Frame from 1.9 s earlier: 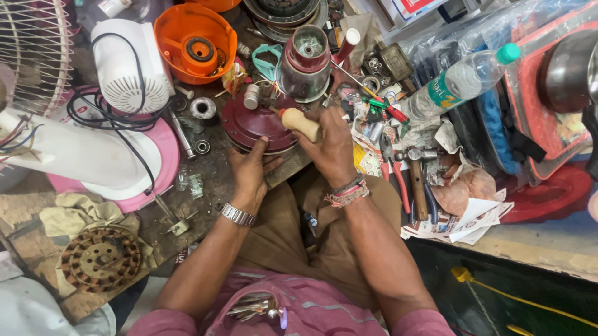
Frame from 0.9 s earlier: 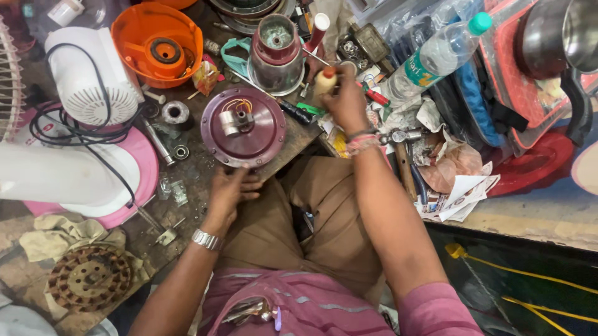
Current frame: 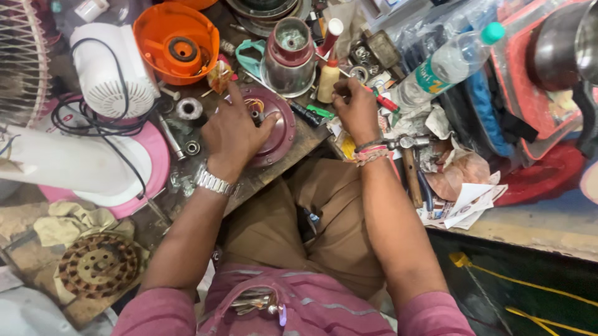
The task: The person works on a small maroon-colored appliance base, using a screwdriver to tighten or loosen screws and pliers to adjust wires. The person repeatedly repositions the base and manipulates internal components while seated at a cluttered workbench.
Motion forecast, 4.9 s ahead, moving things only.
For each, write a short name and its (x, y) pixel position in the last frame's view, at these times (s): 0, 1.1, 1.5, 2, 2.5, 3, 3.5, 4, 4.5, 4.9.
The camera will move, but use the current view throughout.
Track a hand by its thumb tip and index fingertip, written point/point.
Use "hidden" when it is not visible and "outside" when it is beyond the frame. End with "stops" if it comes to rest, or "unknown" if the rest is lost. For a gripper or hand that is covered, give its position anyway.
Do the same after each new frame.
wooden-handled hammer: (411, 170) (410, 169) (415, 145) (326, 155) (313, 164) (370, 128) (367, 129) (364, 130) stops
left hand: (272, 117)/(227, 80) (250, 151)/(227, 93) (259, 139)/(230, 89) (252, 139)/(221, 91) (249, 136)/(213, 84) (260, 126)/(210, 93) (264, 123)/(271, 89) (230, 91)/(233, 76) (279, 121)/(249, 109) (233, 112)/(255, 75)
right hand: (335, 96)/(339, 86) (405, 176)/(419, 165) (415, 143)/(418, 136) (329, 147)/(324, 143) (308, 154)/(304, 157) (363, 127)/(366, 118) (362, 128)/(365, 119) (360, 128)/(360, 120) stops

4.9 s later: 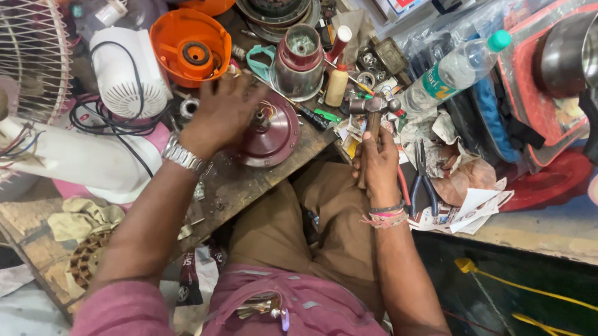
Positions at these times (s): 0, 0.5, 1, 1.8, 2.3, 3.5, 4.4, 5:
maroon fan motor housing: (262, 128) (263, 126) (263, 126) (265, 114) (264, 103) (266, 128) (279, 140) (269, 135)
wooden-handled hammer: (371, 134) (371, 134) (368, 136) (350, 152) (345, 139) (415, 166) stops
left hand: (245, 112)/(267, 77) (271, 131)/(261, 95) (266, 134)/(266, 87) (247, 96)/(220, 74) (228, 86)/(223, 81) (274, 132)/(256, 96) (289, 140)/(267, 82) (279, 137)/(252, 81)
right hand: (365, 133)/(367, 125) (366, 132)/(367, 124) (362, 137)/(365, 128) (354, 150)/(347, 151) (338, 136)/(324, 144) (340, 138)/(345, 124) (305, 148)/(292, 150) (341, 144)/(345, 143)

